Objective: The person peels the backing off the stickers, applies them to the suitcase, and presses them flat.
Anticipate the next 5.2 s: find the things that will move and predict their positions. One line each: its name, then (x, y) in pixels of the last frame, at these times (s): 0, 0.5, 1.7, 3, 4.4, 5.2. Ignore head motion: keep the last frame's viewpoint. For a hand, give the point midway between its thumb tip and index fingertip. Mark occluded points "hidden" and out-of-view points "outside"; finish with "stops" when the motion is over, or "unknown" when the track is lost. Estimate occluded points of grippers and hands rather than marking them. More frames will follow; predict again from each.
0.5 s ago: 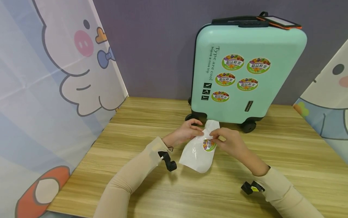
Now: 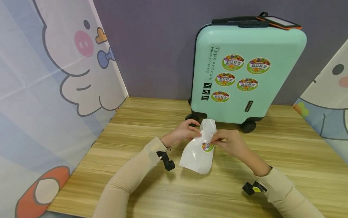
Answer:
colorful oval fruit sticker: (207, 147) (208, 148) (216, 138) (222, 123) (220, 113) (218, 111)
left hand: (201, 132) (199, 132) (198, 135) (215, 124) (214, 116) (212, 115)
right hand: (213, 145) (215, 146) (222, 135) (231, 122) (233, 112) (234, 110)

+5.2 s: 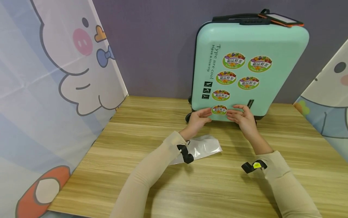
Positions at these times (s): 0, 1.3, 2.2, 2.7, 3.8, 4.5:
right hand: (235, 109) (230, 117) (230, 115) (229, 116) (226, 117) (220, 111)

